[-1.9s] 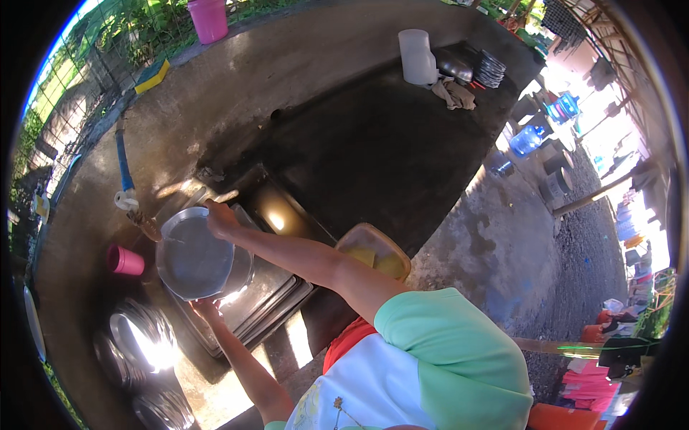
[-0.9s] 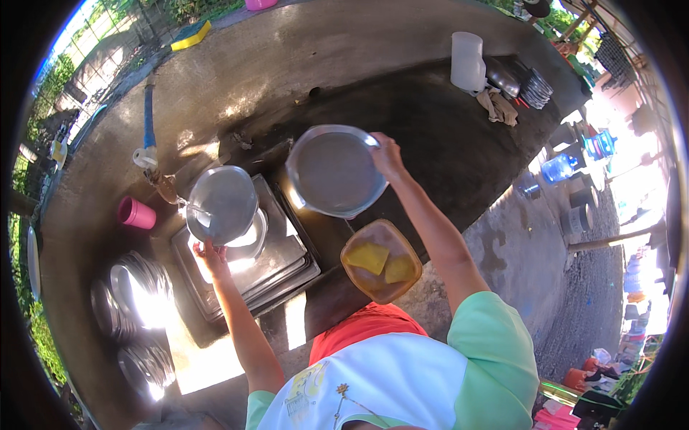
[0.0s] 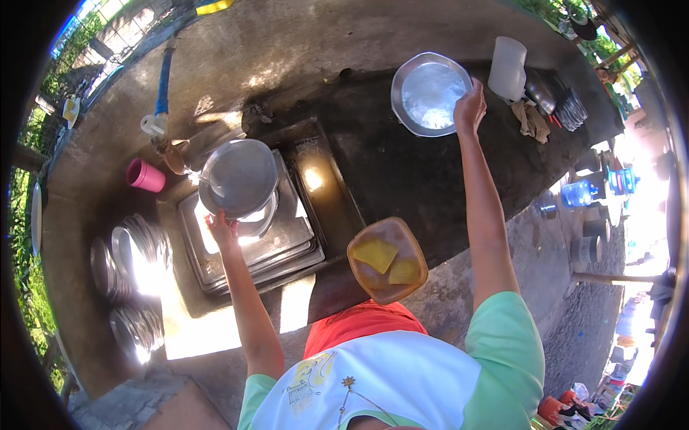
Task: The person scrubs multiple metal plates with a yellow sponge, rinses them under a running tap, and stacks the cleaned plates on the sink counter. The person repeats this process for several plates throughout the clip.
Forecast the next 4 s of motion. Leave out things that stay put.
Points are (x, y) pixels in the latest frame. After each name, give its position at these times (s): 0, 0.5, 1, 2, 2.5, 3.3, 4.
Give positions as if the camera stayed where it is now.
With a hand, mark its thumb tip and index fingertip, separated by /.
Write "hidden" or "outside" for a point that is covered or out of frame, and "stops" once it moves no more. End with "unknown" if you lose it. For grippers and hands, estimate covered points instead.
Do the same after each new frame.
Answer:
metal plate: (432, 95) (211, 169) (194, 197) (399, 121) (402, 99) (358, 138) (358, 138)
metal plate: (238, 178) (234, 216) (239, 218) (229, 187) (235, 184) (227, 194) (225, 185)
left hand: (220, 209)/(209, 209) (218, 229)/(206, 230) (215, 229)/(205, 227) (218, 221)/(207, 220) (222, 218)/(213, 217) (222, 221)/(207, 217) (199, 199)/(209, 185)
right hand: (466, 93)/(469, 80) (250, 152)/(252, 138) (222, 164)/(216, 153) (432, 106)/(432, 90) (438, 102)/(442, 88) (216, 201)/(211, 179) (224, 215)/(206, 199)

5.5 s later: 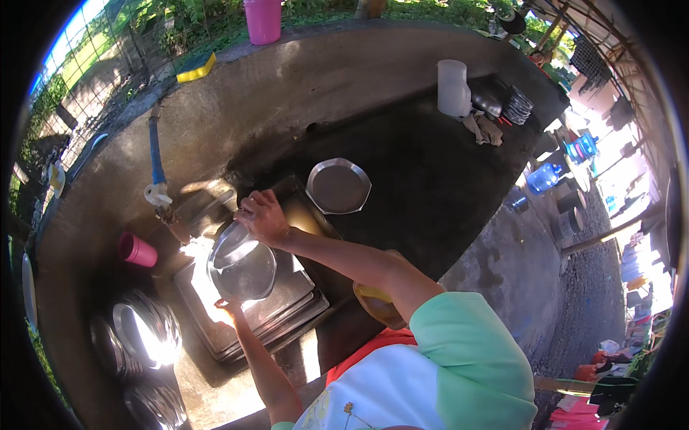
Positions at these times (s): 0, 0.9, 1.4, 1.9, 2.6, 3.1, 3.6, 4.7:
metal plate: (237, 239) (341, 185) (340, 184) stops
metal plate: (245, 274) (238, 269) (241, 271) (230, 254) (227, 252) (233, 248) (200, 248) (226, 258)
left hand: (233, 292)/(221, 298) (222, 293)/(212, 297) (222, 296)/(214, 298) (214, 281)/(206, 277) (208, 271)/(207, 257) (194, 238)/(208, 233) (188, 256)/(189, 247) (213, 278)/(218, 268)
right hand: (245, 219)/(241, 214) (371, 193)/(375, 188) (368, 187)/(371, 183) (279, 223)/(276, 208) (223, 225)/(226, 209) (206, 280)/(196, 261) (208, 224)/(224, 207) (234, 225)/(230, 212)

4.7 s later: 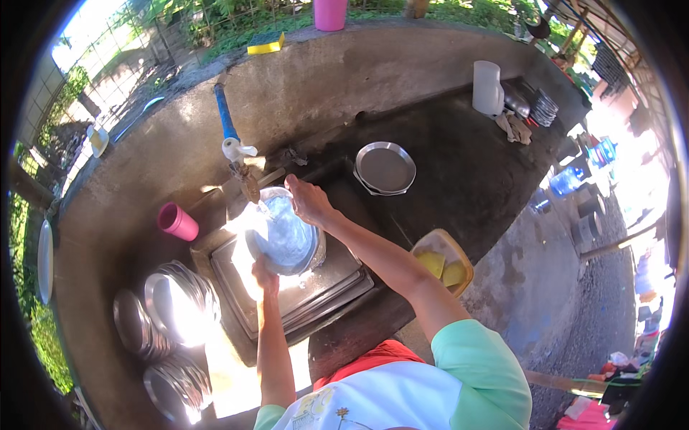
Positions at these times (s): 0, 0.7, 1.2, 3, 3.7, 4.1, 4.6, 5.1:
metal plate: (281, 230) (390, 167) (390, 166) hidden hidden hidden hidden hidden
metal plate: hidden (288, 246) (290, 244) (392, 154) (385, 166) stops
metal plate: hidden hidden hidden (286, 246) (287, 226) (284, 227) (280, 225) (310, 192)
left hand: (260, 252)/(265, 244) (278, 273)/(268, 276) (280, 265)/(271, 263) (269, 264)/(262, 265) (280, 253)/(258, 250) (274, 262)/(274, 256) (248, 247)/(253, 233) (273, 258)/(258, 259)
right hand: (295, 196)/(293, 183) (416, 170)/(424, 162) (294, 234)/(293, 216) (400, 178)/(398, 173) (278, 232)/(273, 208) (259, 200)/(260, 192) (265, 225)/(260, 198) (334, 197)/(332, 192)

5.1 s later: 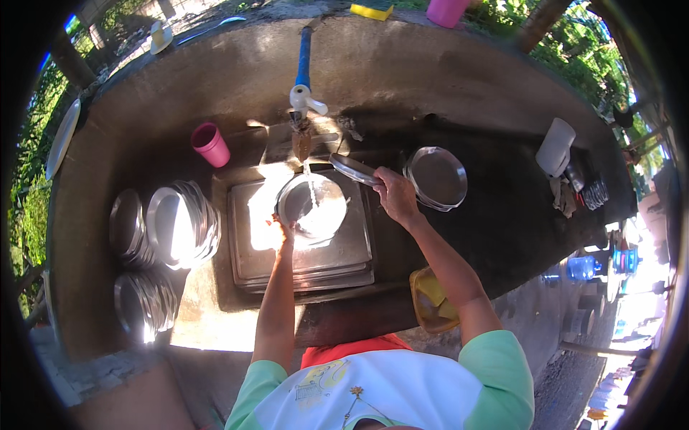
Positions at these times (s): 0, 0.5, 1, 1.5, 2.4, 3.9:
metal plate: (356, 170) (443, 174) (441, 174) (441, 174) (441, 174) hidden
metal plate: (311, 206) (307, 206) (326, 211) (288, 199) (334, 182) (440, 174)
metal plate: hidden hidden hidden hidden (310, 208) (313, 193)
left hand: (289, 215)/(275, 210) (281, 216)/(269, 208) (294, 232)/(281, 219) (272, 226)/(278, 219) (289, 213)/(271, 206) (294, 224)/(305, 212)
right hand: (377, 185)/(378, 180) (436, 200)/(435, 193) (327, 207)/(333, 187) (285, 158)/(284, 148) (351, 191)/(354, 180) (309, 171)/(306, 165)

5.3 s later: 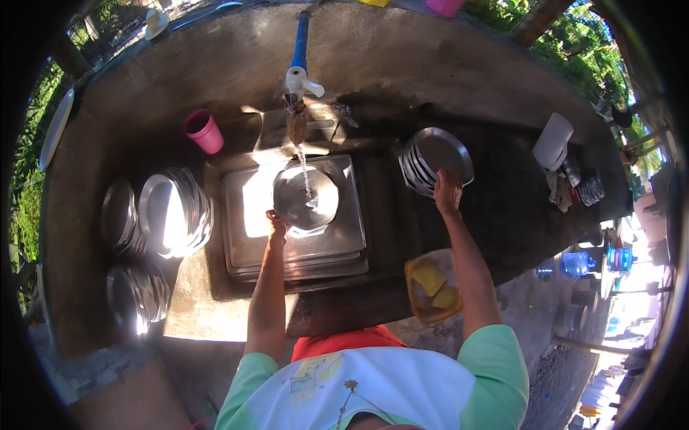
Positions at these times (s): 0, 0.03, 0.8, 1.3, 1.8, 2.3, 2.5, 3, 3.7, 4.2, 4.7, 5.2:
metal plate: (306, 198) (306, 197) (311, 192) (296, 179) (298, 170) (421, 144) (443, 153) (440, 154) (440, 154) (440, 154) (440, 154) hidden
metal plate: hidden hidden hidden hidden hidden (305, 198) (306, 200) (317, 194) (288, 184) (305, 178) (386, 149) (439, 153)
metal plate: hidden hidden hidden hidden hidden hidden hidden hidden hidden hidden (304, 196) (315, 180)
left hand: (287, 213)/(276, 210) (287, 214)/(277, 211) (285, 213)/(293, 205) (262, 184)/(271, 173) (277, 187)/(283, 179) (289, 218)/(269, 214) (289, 225)/(279, 221) (299, 214)/(284, 205) (259, 179)/(278, 171) (276, 194)/(270, 194) (283, 207)/(271, 203) (290, 205)/(280, 195)
right hand: (437, 181)/(439, 172) (433, 182)/(436, 171) (305, 160)/(303, 146) (291, 178)/(294, 147) (324, 175)/(323, 140) (457, 152)/(464, 137) (474, 167)/(480, 160) (312, 187)/(321, 166) (308, 220)/(288, 202) (314, 155)/(313, 148) (392, 191)/(389, 185) (410, 183)/(415, 165)

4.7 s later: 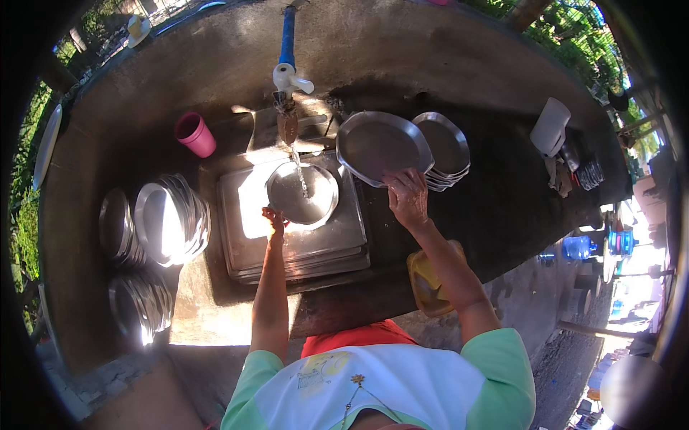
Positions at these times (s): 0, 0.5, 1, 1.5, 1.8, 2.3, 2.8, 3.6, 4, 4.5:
metal plate: (383, 148) (438, 146) (433, 149) (433, 149) (433, 149) (433, 149) hidden hidden hidden hidden
metal plate: (301, 193) (311, 178) (298, 193) (306, 180) (299, 181) (413, 129) (438, 140) stops
metal plate: hidden hidden hidden hidden hidden (306, 197) (309, 195) (299, 177) (289, 173) (317, 167)
left hand: (281, 205)/(268, 202) (287, 204)/(276, 194) (271, 221)/(268, 213) (262, 177)/(277, 169) (254, 195)/(266, 189) (290, 206)/(279, 207) (293, 217)/(280, 213) (273, 194)/(293, 183) (251, 175)/(259, 168) (313, 127)/(312, 132)
right hand: (390, 185)/(387, 180) (408, 175)/(412, 156) (299, 169)/(292, 144) (292, 221)/(275, 197) (302, 145)/(303, 138) (417, 160)/(416, 153) (366, 196)/(365, 174) (298, 175)/(292, 168) (295, 158)/(299, 130) (302, 87)/(301, 82)

